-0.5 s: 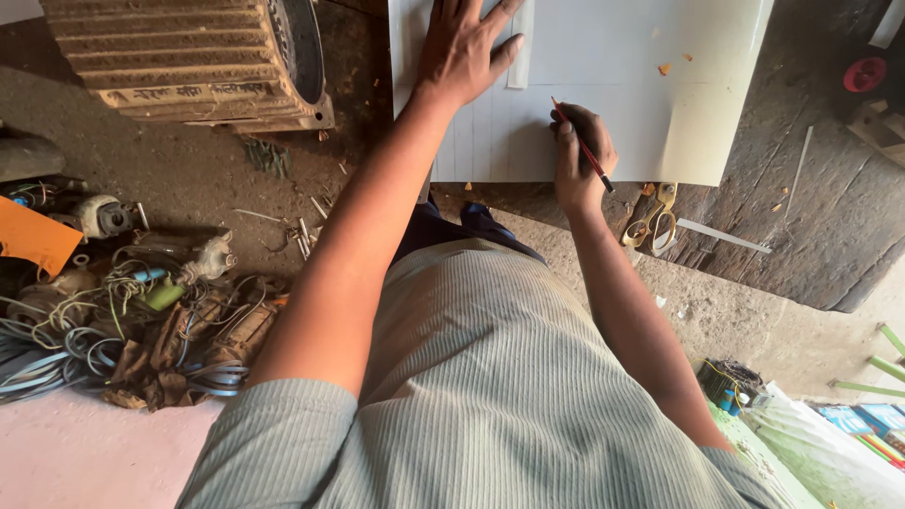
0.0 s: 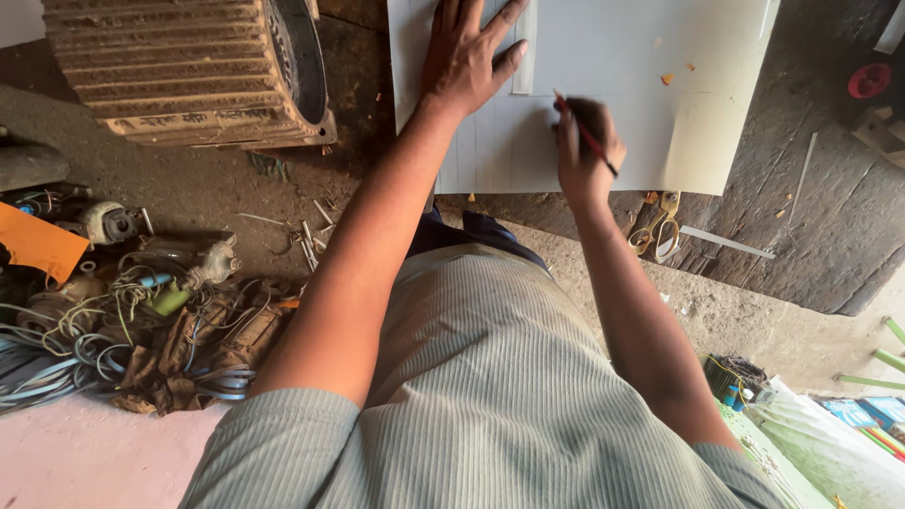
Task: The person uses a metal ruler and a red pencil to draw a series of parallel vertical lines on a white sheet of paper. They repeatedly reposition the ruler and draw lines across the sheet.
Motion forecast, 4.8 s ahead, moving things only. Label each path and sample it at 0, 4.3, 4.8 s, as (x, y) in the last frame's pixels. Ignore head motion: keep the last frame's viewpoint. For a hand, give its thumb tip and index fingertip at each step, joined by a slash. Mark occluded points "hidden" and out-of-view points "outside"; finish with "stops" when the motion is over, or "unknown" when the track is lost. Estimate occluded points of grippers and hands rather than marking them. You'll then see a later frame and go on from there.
red pencil: (587, 136) (560, 200) (586, 178)
translucent white template strip: (526, 48) (589, 190) (589, 190)
left hand: (539, 34)/outside (518, 138)/(499, 71) (511, 146)/(496, 56)
right hand: (566, 105)/(567, 97) (539, 181)/(533, 168) unknown

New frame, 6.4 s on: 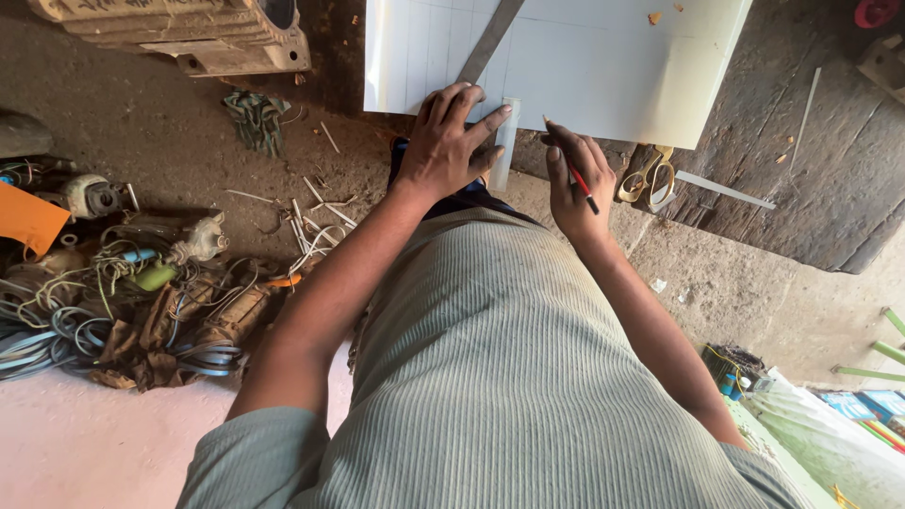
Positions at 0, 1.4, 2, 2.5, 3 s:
red pencil: (573, 170) (598, 89) (597, 99) (593, 18) outside
translucent white template strip: (505, 144) outside outside outside outside
left hand: (501, 151)/(505, 110) (548, 2)/outside unknown
right hand: (554, 147)/(552, 123) (580, 54)/(578, 47) (579, 67)/(580, 59) outside outside

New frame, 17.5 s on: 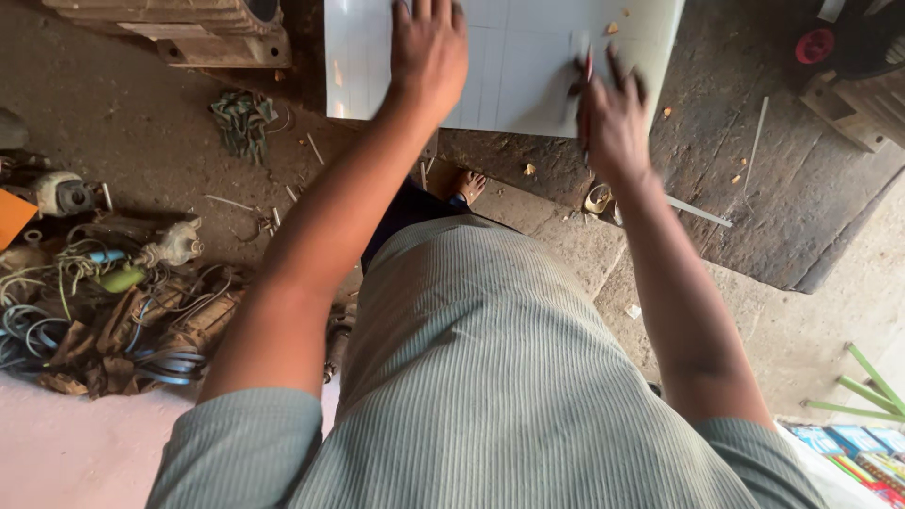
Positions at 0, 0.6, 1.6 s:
red pencil: (587, 92) (549, 180) (547, 170)
translucent white template strip: (581, 64) (498, 151) (501, 155)
right hand: (586, 89)/(572, 59) (534, 174)/(530, 153) (534, 159)/(539, 142)

